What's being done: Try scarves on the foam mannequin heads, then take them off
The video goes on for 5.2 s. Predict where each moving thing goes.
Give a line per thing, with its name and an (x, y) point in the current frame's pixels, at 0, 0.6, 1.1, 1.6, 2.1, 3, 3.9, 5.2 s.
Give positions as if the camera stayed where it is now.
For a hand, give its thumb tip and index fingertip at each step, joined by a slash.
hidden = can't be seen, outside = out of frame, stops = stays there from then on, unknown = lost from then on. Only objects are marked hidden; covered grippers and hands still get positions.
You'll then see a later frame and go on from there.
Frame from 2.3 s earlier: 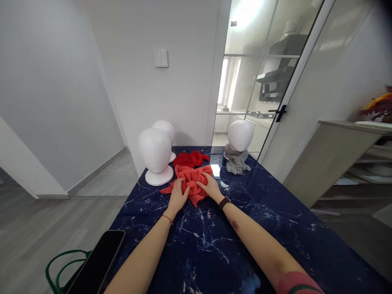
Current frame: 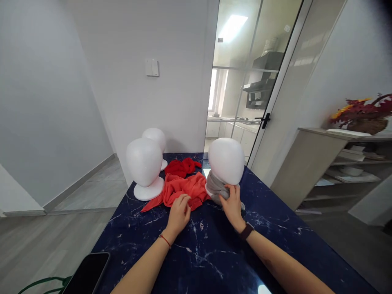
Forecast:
white foam mannequin head: (225, 164) (227, 173) (227, 173) (227, 173) (227, 173) (227, 173) (227, 173) (246, 171)
gray scarf: (219, 189) (222, 207) (215, 207) (217, 204) (210, 211) (214, 213) (211, 215) (211, 206)
left hand: (187, 206)/(192, 199) (211, 212)/(212, 204) (204, 214)/(205, 210) (207, 216)/(211, 213) (191, 205)/(191, 200) (198, 206)/(197, 196) (194, 201)/(193, 195) (185, 206)/(192, 194)
right hand: (221, 193)/(223, 186) (218, 210)/(212, 209) (217, 211)/(211, 204) (213, 212)/(209, 212) (212, 211)/(213, 210) (218, 206)/(216, 207) (240, 191)/(238, 193) (246, 185)/(243, 186)

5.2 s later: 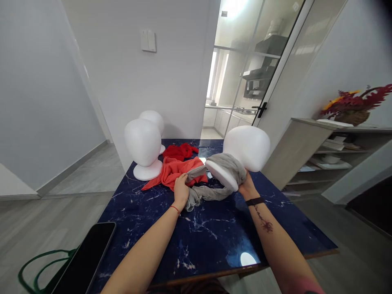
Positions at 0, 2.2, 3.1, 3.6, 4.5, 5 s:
white foam mannequin head: (243, 153) hidden (275, 153) (271, 148) (252, 149) (193, 164)
gray scarf: (209, 183) (199, 187) (199, 187) (199, 183) (209, 221) (196, 202)
left hand: (184, 185)/(190, 175) (192, 180)/(196, 177) (172, 177)/(174, 182) (210, 201)/(214, 188) (204, 231)/(201, 206) (194, 238)/(196, 218)

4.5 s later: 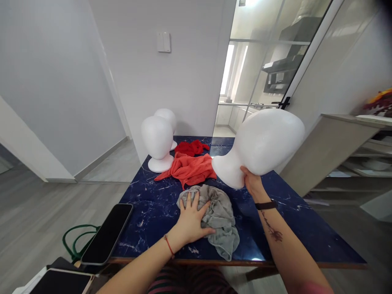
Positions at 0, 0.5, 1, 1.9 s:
white foam mannequin head: (262, 145) (200, 158) (142, 170) (144, 171)
gray scarf: (214, 214) (203, 195) (203, 195) (194, 196)
left hand: (209, 223)/(207, 199) (199, 227)/(201, 209) (198, 238)/(197, 221) (199, 232)/(200, 229)

